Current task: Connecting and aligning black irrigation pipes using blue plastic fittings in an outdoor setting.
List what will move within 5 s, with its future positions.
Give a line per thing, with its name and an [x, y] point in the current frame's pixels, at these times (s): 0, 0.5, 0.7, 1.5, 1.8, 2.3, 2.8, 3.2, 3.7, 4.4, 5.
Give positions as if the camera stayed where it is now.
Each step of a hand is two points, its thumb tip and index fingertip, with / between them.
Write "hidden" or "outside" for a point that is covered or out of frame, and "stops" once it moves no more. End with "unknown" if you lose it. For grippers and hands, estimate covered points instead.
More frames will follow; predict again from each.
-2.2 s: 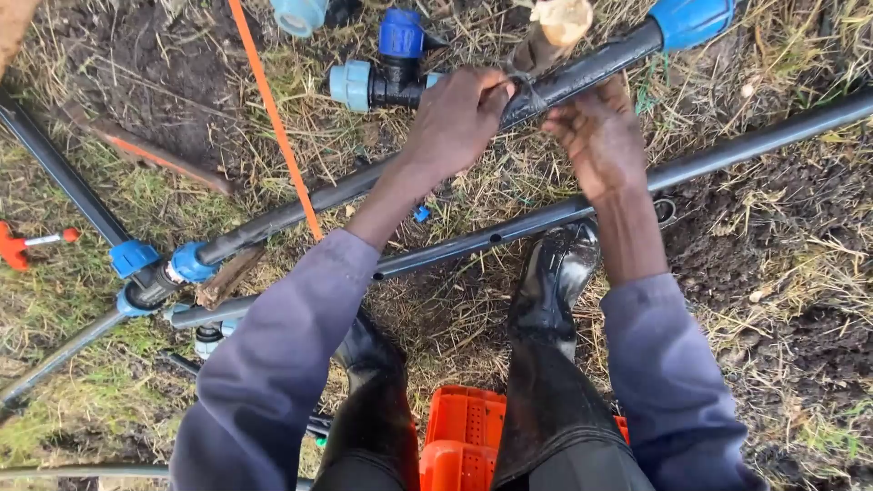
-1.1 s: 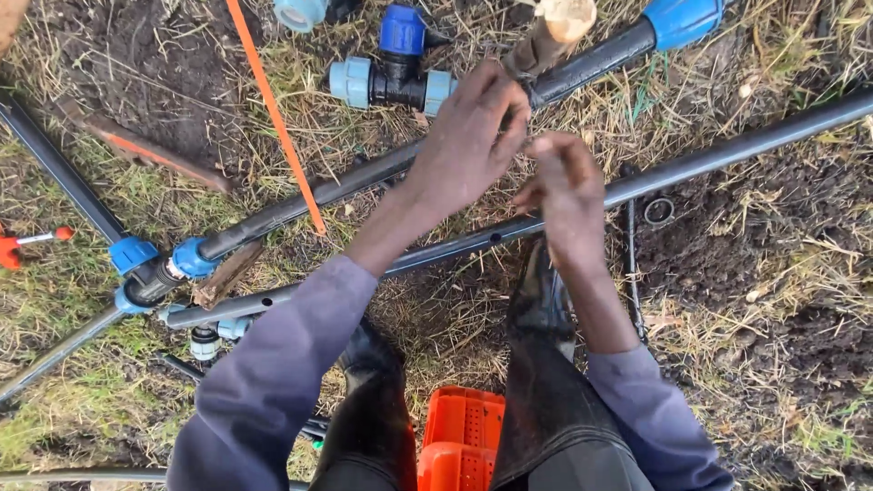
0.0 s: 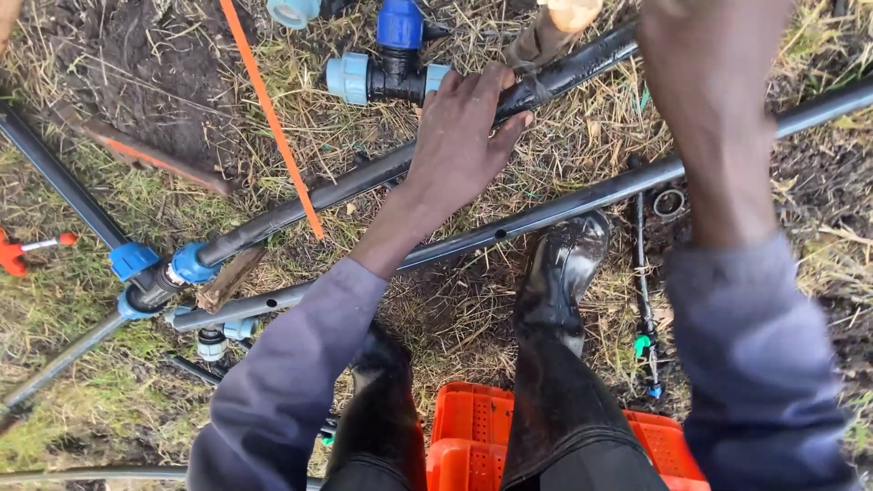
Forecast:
thin black rubber tie strip: [539, 92] [538, 95] [535, 89] [536, 95] [524, 100] [531, 93] [535, 96] [550, 175] [580, 59] [535, 87] [545, 95]
left hand: [522, 123]/[508, 72] [525, 121]/[513, 95] [521, 108]/[513, 98] [501, 101]/[507, 92] [501, 89]/[504, 103] [513, 92]/[519, 89] [526, 96]/[521, 94] [560, 246]/[558, 263] [506, 121]/[507, 85] [504, 86]/[505, 86] [524, 90]/[520, 89]

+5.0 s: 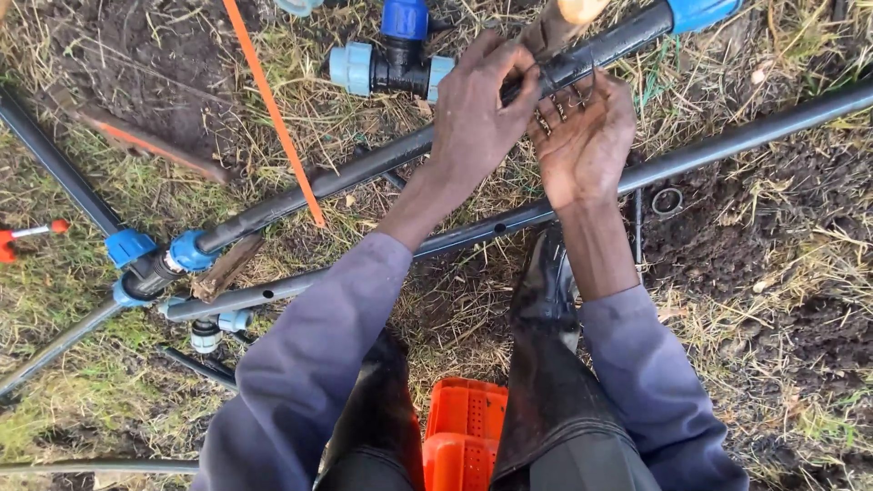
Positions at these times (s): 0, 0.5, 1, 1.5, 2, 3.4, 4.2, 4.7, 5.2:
thin black rubber tie strip: [551, 87] [557, 111] [640, 142] hidden hidden [538, 79] [568, 65] [549, 72] [551, 77]
left hand: [530, 83]/[527, 81] [556, 223]/[548, 231] [530, 155]/[527, 141] [523, 121]/[520, 40] [524, 116]/[528, 62] [513, 89]/[522, 84] [565, 163]/[556, 161] [535, 115]/[523, 40] [540, 100]/[536, 78]
right hand: [603, 78]/[579, 70] [631, 81]/[584, 93] [682, 61]/[657, 71] unknown

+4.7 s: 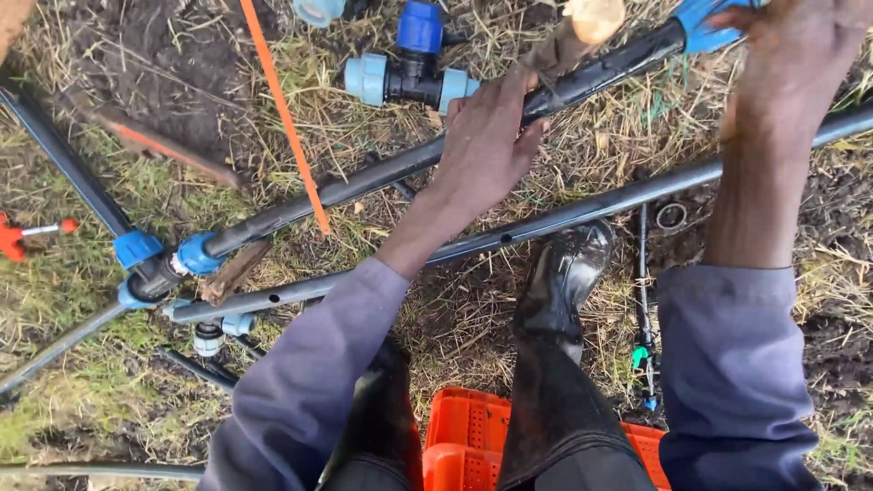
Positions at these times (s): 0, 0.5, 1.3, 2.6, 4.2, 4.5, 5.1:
thin black rubber tie strip: [552, 91] [554, 97] [554, 98] [524, 126] hidden [550, 104] [558, 106]
left hand: [537, 132]/[527, 60] [543, 118]/[539, 97] [539, 130]/[535, 90] [529, 77]/[533, 51] [528, 146]/[524, 84] [522, 144]/[538, 89] [530, 138]/[536, 89]
right hand: outside [578, 125]/[593, 114] [649, 147]/[645, 128] [521, 217]/[524, 233] unknown

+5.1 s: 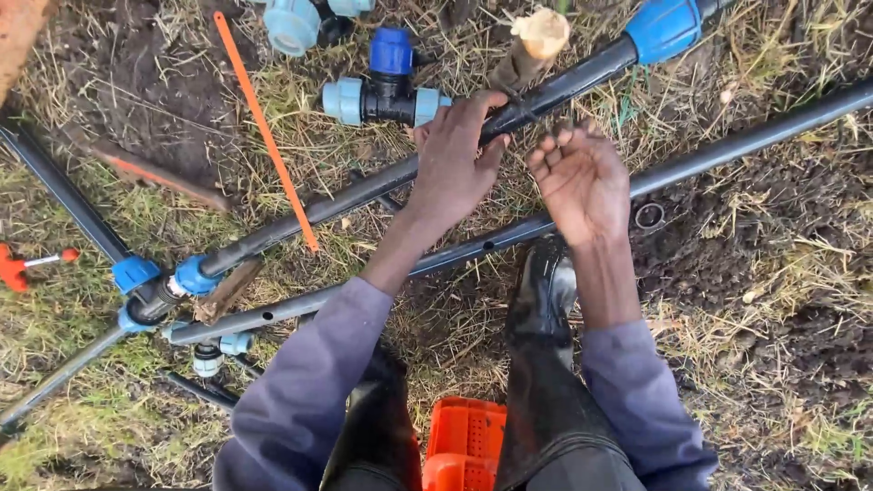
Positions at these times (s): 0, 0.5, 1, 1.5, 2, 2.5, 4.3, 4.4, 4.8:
thin black rubber tie strip: [527, 113] [445, 184] [469, 270] [525, 145] [661, 67] [522, 100] [481, 101] [428, 130] [508, 111]
left hand: [504, 144]/[505, 98] [462, 69]/[480, 57] [687, 19]/[685, 36] [486, 183]/[515, 199] [545, 214]/[544, 203] [498, 151]/[498, 90] [452, 110]/[463, 105] [415, 105]/[415, 75] [196, 165]/[193, 159]
right hand: [570, 134]/[580, 134] [436, 352]/[440, 346] [450, 397]/[433, 391] [588, 187]/[596, 195] [659, 26]/[638, 30] [659, 60]/[652, 60] [555, 304]/[563, 261] [490, 363]/[475, 315] [617, 199]/[628, 201]

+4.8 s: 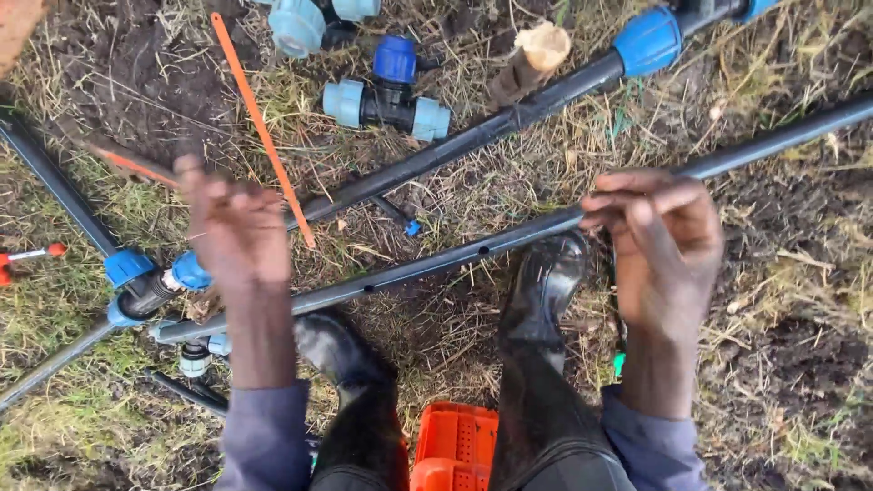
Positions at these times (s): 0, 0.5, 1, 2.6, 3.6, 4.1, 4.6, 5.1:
black irrigation pipe with blue coupling: [415, 162] [415, 162] [415, 162] [414, 162] [399, 189] [392, 219] [385, 251] [350, 427]
thin black rubber tie strip: [516, 117] [394, 134] [415, 155] hidden hidden hidden hidden hidden
blue compression end fitting: [188, 271] [188, 271] [188, 271] [186, 268] [142, 305] [141, 338] [139, 376] outside
left hand: [199, 163]/[197, 157] [152, 190]/[162, 181] [375, 212]/[330, 162] [368, 206]/[371, 168] [364, 222]/[355, 187] [167, 290]/[128, 275] [21, 414]/[83, 375] outside
right hand: [620, 205]/[631, 207] [498, 121]/[508, 131] [503, 122]/[513, 131] outside [403, 238]/[399, 198] unknown

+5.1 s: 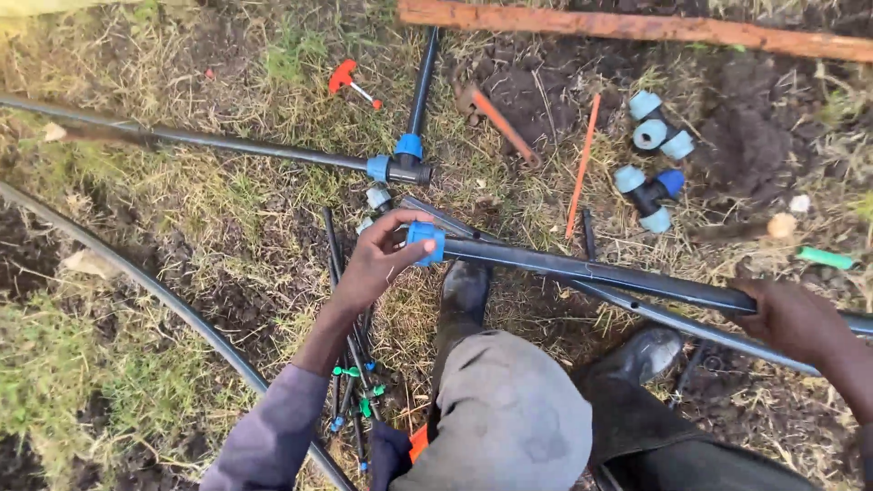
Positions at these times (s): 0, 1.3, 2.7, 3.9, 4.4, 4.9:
black irrigation pipe with blue coupling: [655, 284] [680, 352] [734, 308] [794, 345] [830, 339] [795, 334]
blue compression end fitting: [424, 243] [402, 361] [375, 219] [390, 235] [447, 227] [431, 232]
left hand: [431, 245]/[432, 223] [427, 375]/[415, 336] [357, 178]/[325, 201] [374, 176]/[375, 189] [454, 187]/[454, 202] [441, 192]/[446, 214]
right hand: [736, 316]/[740, 322] [764, 337]/[756, 333] [533, 248]/[534, 229] [582, 260]/[568, 246] [622, 266]/[614, 258] [600, 267]/[592, 265]

